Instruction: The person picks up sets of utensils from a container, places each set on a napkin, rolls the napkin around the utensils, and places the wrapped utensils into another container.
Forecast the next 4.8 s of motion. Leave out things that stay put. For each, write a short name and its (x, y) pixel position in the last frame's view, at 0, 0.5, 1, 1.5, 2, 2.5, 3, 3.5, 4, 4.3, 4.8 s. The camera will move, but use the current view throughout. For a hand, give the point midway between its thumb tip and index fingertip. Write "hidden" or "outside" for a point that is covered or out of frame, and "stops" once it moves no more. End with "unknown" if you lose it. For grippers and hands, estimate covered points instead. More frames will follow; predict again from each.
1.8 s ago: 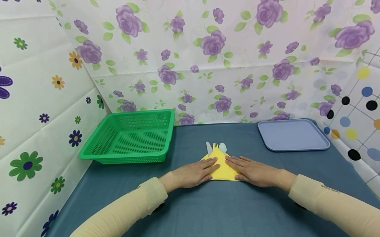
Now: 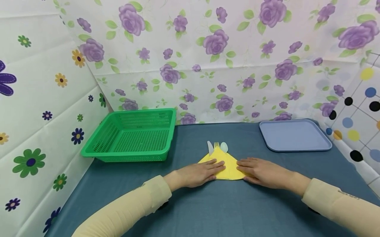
right hand: (236, 172) (236, 172) (238, 165) (234, 158) (233, 165) (230, 167) (227, 170) (223, 167) (220, 171) stops

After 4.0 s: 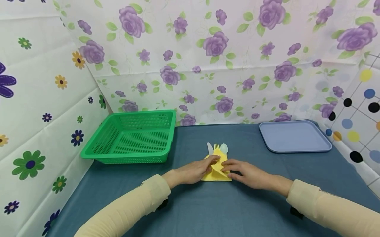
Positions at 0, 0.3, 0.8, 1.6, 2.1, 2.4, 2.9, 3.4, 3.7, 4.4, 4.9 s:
left hand: (214, 162) (213, 161) (216, 170) (211, 178) (209, 179) (209, 179) (208, 179) (207, 179) (210, 178) stops
right hand: (220, 172) (220, 175) (221, 175) (218, 165) stops

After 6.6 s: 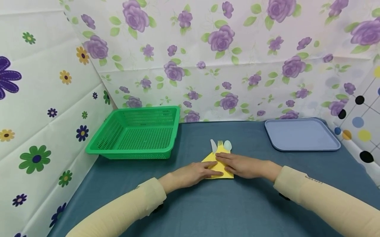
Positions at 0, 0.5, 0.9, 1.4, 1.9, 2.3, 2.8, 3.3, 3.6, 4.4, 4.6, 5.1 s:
left hand: (214, 175) (213, 174) (212, 174) (212, 174) (206, 175) (207, 176) (207, 176) (206, 176) (202, 177) (190, 175) stops

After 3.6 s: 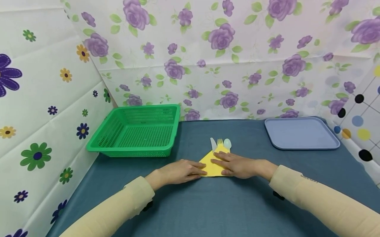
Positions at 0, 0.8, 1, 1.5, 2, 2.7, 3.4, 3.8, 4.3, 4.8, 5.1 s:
left hand: (202, 175) (190, 173) (189, 174) (188, 172) (195, 168) (199, 166) (210, 165) (217, 164) (220, 165) (222, 162) (222, 166)

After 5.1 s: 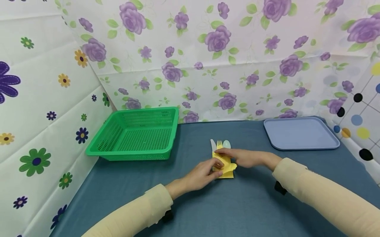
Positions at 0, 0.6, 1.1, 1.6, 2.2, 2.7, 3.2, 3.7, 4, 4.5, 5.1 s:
left hand: (221, 168) (223, 173) (224, 174) (224, 174) (228, 174) (225, 174) stops
right hand: (222, 154) (223, 154) (223, 154) (223, 154) (222, 154) (223, 154) (224, 154) (227, 159) (229, 160) (229, 169) (229, 171)

